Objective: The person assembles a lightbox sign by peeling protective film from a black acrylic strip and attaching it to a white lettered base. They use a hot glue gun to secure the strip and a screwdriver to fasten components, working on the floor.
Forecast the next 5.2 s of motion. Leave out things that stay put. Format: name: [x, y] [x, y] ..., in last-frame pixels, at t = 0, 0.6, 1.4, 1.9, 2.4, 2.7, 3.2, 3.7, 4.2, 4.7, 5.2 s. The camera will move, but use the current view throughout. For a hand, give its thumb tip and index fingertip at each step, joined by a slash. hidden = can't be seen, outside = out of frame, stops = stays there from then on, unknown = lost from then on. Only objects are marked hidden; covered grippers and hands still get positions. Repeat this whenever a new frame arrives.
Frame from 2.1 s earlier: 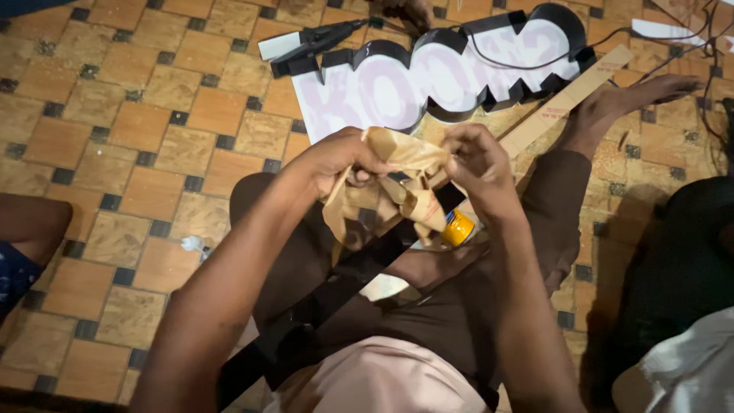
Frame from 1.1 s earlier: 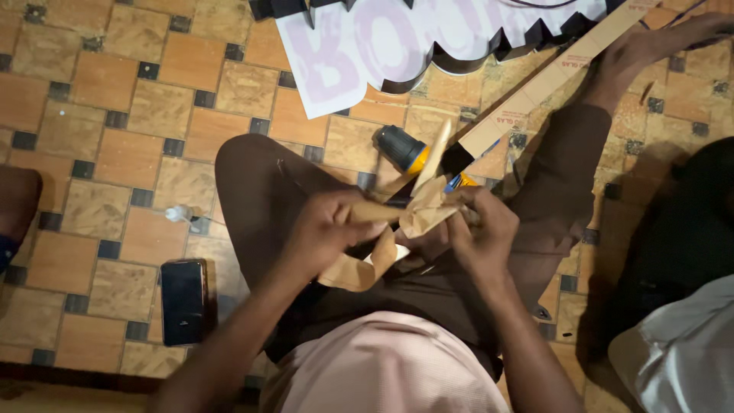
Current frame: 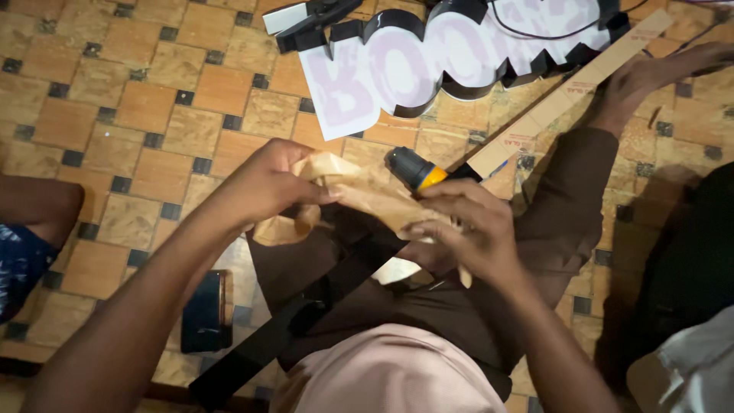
long brown protective paper strip: [365, 193] [402, 235] [380, 237] [376, 224] [378, 234] [380, 238] [392, 243] [390, 246] [378, 245] [404, 240] [314, 212]
left hand: [339, 196]/[347, 177] [367, 228]/[374, 221] [359, 245]/[360, 239] [375, 240]/[372, 221] [374, 245]/[376, 233] [374, 250]/[371, 238] [375, 264]/[370, 246] [376, 265]/[374, 243] [358, 257]/[355, 242] [404, 235]/[398, 231] [413, 225]/[407, 230]
right hand: [426, 224]/[431, 202] [457, 295]/[478, 299] [436, 247]/[434, 242] [385, 248]/[385, 232] [387, 246]/[383, 237] [394, 247]/[385, 243] [400, 251]/[387, 251] [394, 250]/[386, 253] [419, 258]/[415, 251] [424, 252]/[419, 236] [435, 248]/[420, 237]

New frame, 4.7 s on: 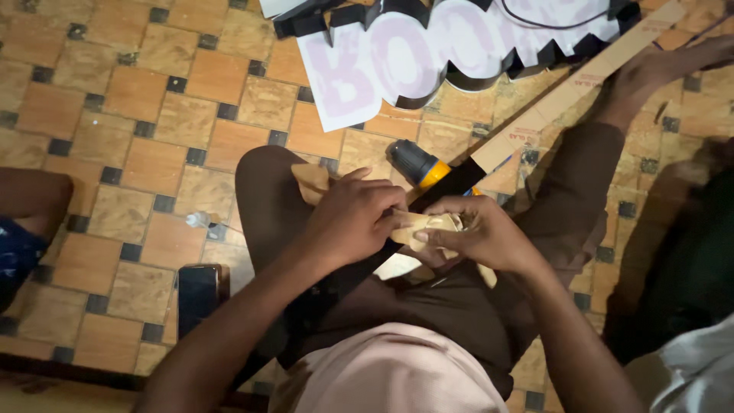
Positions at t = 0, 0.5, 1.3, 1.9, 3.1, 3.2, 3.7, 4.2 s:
long brown protective paper strip: [407, 226] [314, 199] [428, 121] [449, 109] [336, 130] [335, 127] [308, 132] [311, 114]
left hand: [407, 221]/[401, 217] [416, 211]/[410, 216] [441, 80]/[449, 72] [314, 181]/[298, 174] [329, 82]/[301, 65] [332, 110]/[313, 81] [294, 64]/[283, 60] [298, 53]/[282, 46]
right hand: [428, 238]/[422, 222] [439, 233]/[425, 222] [454, 142]/[487, 71] [623, 32]/[634, 36] [331, 159]/[316, 133] [332, 161]/[312, 134] [324, 174]/[318, 145] [336, 173]/[338, 151]

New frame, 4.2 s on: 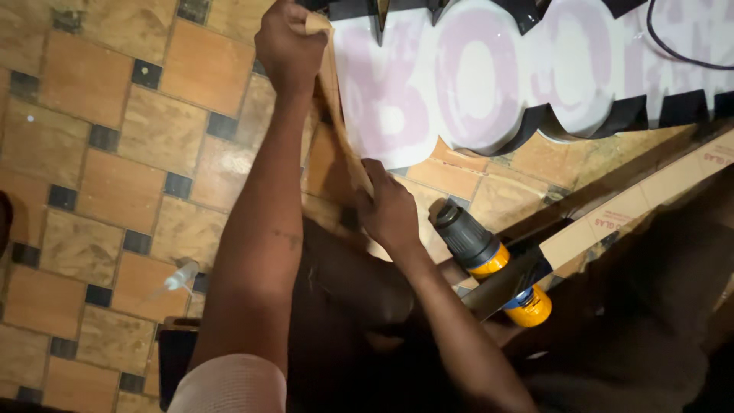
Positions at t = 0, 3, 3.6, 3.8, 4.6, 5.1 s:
long brown protective paper strip: [336, 109] [343, 114] [335, 78] [338, 76] [332, 80] [333, 92]
left hand: [327, 14]/[306, 2] outside [349, 151]/[351, 156] [351, 152]/[353, 156] [357, 151]/[355, 154] [347, 154]/[349, 163]
right hand: [359, 190]/[365, 162] [358, 178]/[363, 174] [356, 168]/[362, 166] [357, 172]/[366, 166] [463, 153]/[447, 148] [437, 168]/[439, 161]

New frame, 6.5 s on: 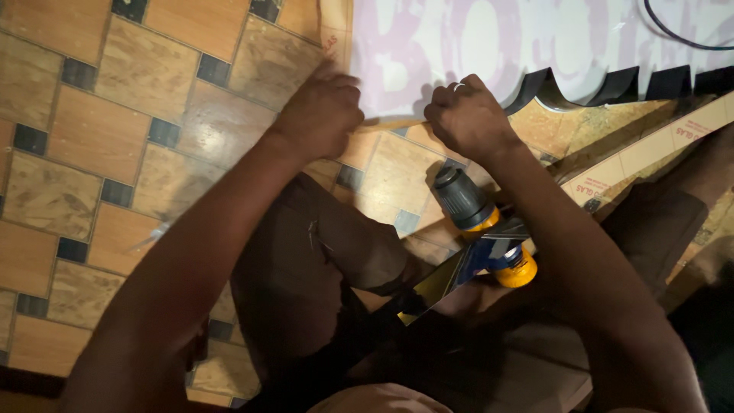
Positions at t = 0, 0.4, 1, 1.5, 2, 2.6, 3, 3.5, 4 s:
long brown protective paper strip: [336, 52] [341, 69] [349, 63] [395, 72] [406, 74] [394, 84] [389, 82] [388, 77] [381, 75]
left hand: [345, 127]/[349, 119] [413, 123]/[415, 117] [411, 121]/[420, 121] [413, 120]/[424, 120] [411, 124]/[421, 122] [408, 127]/[424, 125] [408, 129]/[423, 128] [405, 130]/[418, 127] [429, 100]/[415, 92]
right hand: [429, 123]/[436, 116] [431, 123]/[440, 118] [457, 128]/[460, 120] [466, 91]/[443, 78] [458, 98]/[450, 91] [459, 99]/[438, 97] [450, 92]/[433, 89] [442, 93]/[437, 86] [432, 95]/[434, 88]

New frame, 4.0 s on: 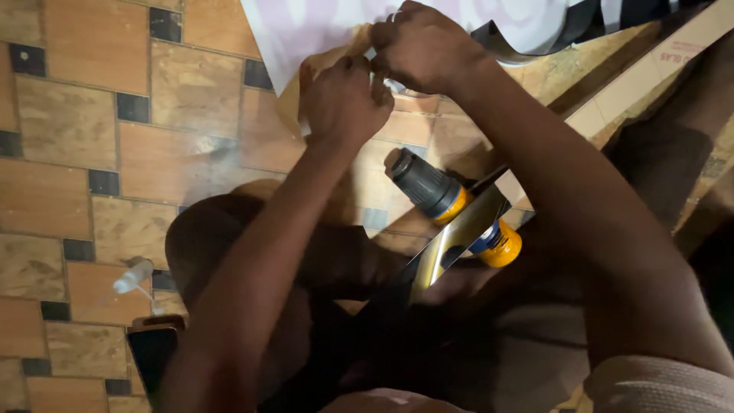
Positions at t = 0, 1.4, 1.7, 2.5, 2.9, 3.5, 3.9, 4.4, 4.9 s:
long brown protective paper strip: [321, 63] [311, 85] [307, 97] [307, 95] [307, 50] [395, 134] [430, 293] outside [457, 405]
left hand: [380, 79]/[364, 73] [370, 61]/[375, 66] [376, 58]/[379, 61] [379, 61]/[386, 54] [386, 51]/[391, 51] [390, 147]/[388, 125] [449, 285]/[442, 257] [504, 405]/[497, 373] outside/[487, 384]
right hand: [380, 73]/[381, 64] [417, 79]/[397, 66] [432, 75]/[408, 58] [421, 82]/[407, 72] [416, 84]/[408, 69] [417, 147]/[405, 135] [462, 277]/[460, 249] [525, 404]/[537, 400] [527, 392]/[539, 379]

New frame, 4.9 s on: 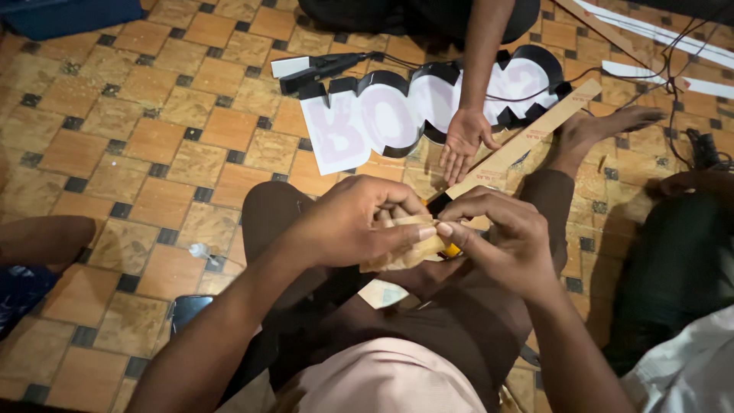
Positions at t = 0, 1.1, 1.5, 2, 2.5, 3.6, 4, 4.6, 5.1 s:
long brown protective paper strip: [407, 243] [407, 267] [396, 238] [419, 252] [367, 255] [311, 325] [316, 321] [321, 265] [283, 234]
black acrylic strip, partly paper-covered: [438, 203] [438, 203] [438, 203] [438, 203] [438, 203] [434, 216] [431, 217] [409, 184] [421, 171]
small brown paper scrap: hidden [462, 271] [535, 307] hidden hidden hidden hidden hidden hidden
left hand: [425, 231]/[422, 231] [439, 265]/[444, 264] [417, 222]/[423, 219] [439, 251]/[432, 223] [294, 314]/[298, 299] [203, 407]/outside [206, 406]/outside [199, 326]/[186, 315] [171, 280]/[155, 275]
right hand: [441, 229]/[444, 217] [457, 255]/[458, 249] [507, 291]/[516, 294] [497, 286]/[497, 259] [460, 199]/[460, 199] [402, 241]/[413, 243] [407, 241]/[419, 240] [426, 210]/[447, 199] [386, 177]/[393, 180]

